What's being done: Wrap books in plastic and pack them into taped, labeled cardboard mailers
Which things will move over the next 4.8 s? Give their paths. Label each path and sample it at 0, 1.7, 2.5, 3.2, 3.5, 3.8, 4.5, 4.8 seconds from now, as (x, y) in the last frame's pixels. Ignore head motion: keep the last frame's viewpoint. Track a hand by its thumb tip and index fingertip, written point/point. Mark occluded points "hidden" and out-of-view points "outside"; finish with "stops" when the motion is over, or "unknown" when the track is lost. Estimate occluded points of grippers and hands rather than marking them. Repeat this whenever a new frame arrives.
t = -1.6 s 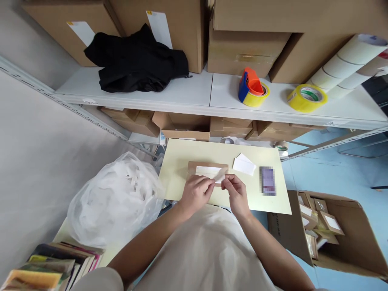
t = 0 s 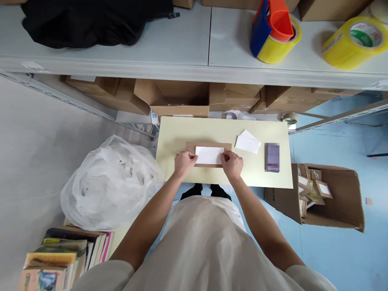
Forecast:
white shipping label: (209, 155) (210, 155) (379, 228) hidden hidden hidden hidden hidden
small sealed cardboard box: (209, 154) (208, 153) (317, 201) (341, 210) stops
small peach picture book: (41, 280) (41, 280) (41, 280) (41, 280) (41, 280) (41, 280) outside outside
right hand: (224, 155)/(223, 156) (226, 158)/(230, 151) outside (309, 204)/(300, 196) (214, 177)/(211, 171) (151, 200)/(149, 198) (64, 275)/(44, 287) (71, 274)/(58, 283)

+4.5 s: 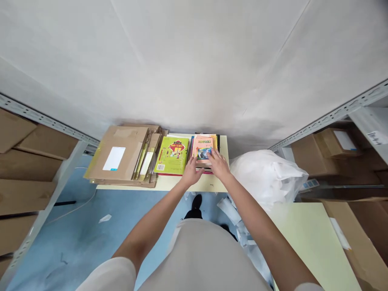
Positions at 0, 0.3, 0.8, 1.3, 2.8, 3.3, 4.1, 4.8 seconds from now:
small peach picture book: (204, 150) (203, 152) (222, 181) (314, 276) outside outside outside outside
left hand: (203, 169)/(199, 158) (197, 165)/(193, 160) (208, 185)/(209, 182) (286, 262)/(280, 253) outside outside outside outside
right hand: (212, 164)/(206, 154) (211, 168)/(204, 159) (237, 181)/(244, 171) outside/(334, 282) outside outside outside outside

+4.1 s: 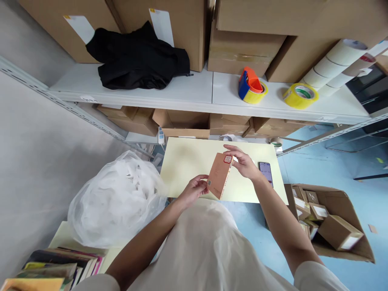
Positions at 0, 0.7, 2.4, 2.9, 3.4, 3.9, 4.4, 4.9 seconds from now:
small peach picture book: (219, 175) (209, 166) (177, 148) stops
orange and blue tape dispenser with yellow tape: (252, 86) (252, 86) (252, 86) (252, 86) (252, 86) (251, 88) (255, 146) (240, 179)
left hand: (209, 184)/(210, 178) (201, 179)/(203, 179) unknown
right hand: (229, 161)/(224, 155) (221, 164)/(222, 150) (182, 154)/(180, 151) (186, 159)/(190, 153) (257, 126)/(257, 124) (260, 87)/(261, 83) (262, 156)/(270, 145) (243, 187)/(246, 179)

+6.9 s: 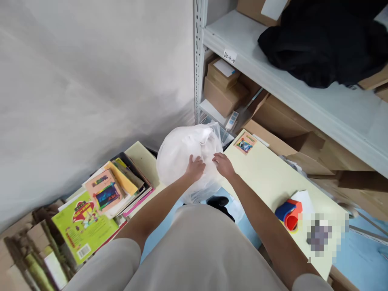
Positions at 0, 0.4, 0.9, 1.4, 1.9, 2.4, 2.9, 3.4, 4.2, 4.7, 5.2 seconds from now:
small peach picture book: (245, 144) (245, 144) (245, 144) (245, 144) (245, 144) (245, 144) (245, 144) (245, 144) (248, 143) (259, 159) (264, 196)
translucent plastic wrapping sheet: hidden (210, 160) (216, 157) (275, 168) (288, 186) (255, 182) (250, 179) (243, 180) stops
left hand: (203, 174)/(209, 170) (204, 175)/(208, 166) (212, 175)/(200, 148) (231, 147)/(214, 114) (273, 158)/(278, 147) (250, 158)/(252, 154) (244, 185)/(246, 171) unknown
right hand: (216, 162)/(211, 163) (223, 162)/(218, 161) (244, 145)/(240, 143) (368, 171)/(361, 174) (343, 212)/(354, 207) (275, 209)/(278, 206) (267, 208)/(277, 199) (258, 203)/(263, 193) (250, 151)/(251, 149) (265, 167)/(262, 164) (269, 208)/(267, 203)

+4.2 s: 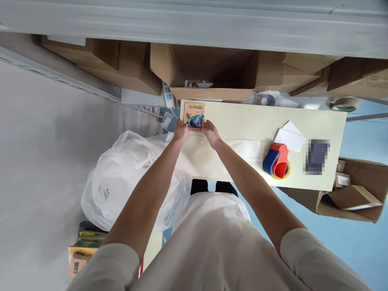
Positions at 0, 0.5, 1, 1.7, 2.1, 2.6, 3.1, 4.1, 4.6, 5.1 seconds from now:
small peach picture book: (195, 116) (214, 130) (244, 162) (244, 160) (244, 160) (245, 162) (259, 168) (240, 158) (243, 163) (252, 166)
translucent plastic wrapping sheet: (213, 157) (213, 157) (213, 157) (213, 157) (214, 158) (215, 158) (229, 163) (222, 157) (227, 158) (235, 162)
right hand: (200, 127)/(205, 119) (223, 139)/(221, 134) (252, 170)/(250, 164) (248, 177)/(258, 166) (247, 171)/(252, 166) (250, 169)/(251, 169) (261, 176)/(262, 175) (241, 170)/(238, 163) (248, 171)/(247, 166) (251, 173)/(253, 169)

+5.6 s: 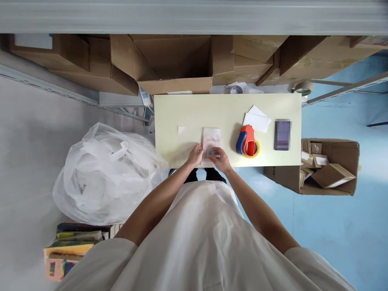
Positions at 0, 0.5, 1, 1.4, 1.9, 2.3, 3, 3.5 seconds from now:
small peach picture book: (212, 146) (215, 146) (217, 141) (205, 139) (202, 139) (178, 121) (160, 110) (157, 113)
translucent plastic wrapping sheet: (203, 144) (207, 144) (207, 140) (203, 138) (201, 139) (178, 121) (160, 110) (156, 113)
left hand: (203, 149)/(203, 145) (208, 156)/(208, 148) (212, 147)/(215, 149) (197, 143)/(198, 144) (200, 150)/(195, 145) (180, 134)/(175, 129) (168, 127)/(162, 121) (177, 163)/(179, 154)
right hand: (210, 156)/(213, 150) (220, 154)/(222, 150) (215, 153)/(220, 147) (203, 152)/(206, 145) (207, 153)/(210, 145) (188, 137)/(189, 128) (175, 131)/(177, 121) (203, 159)/(206, 152)

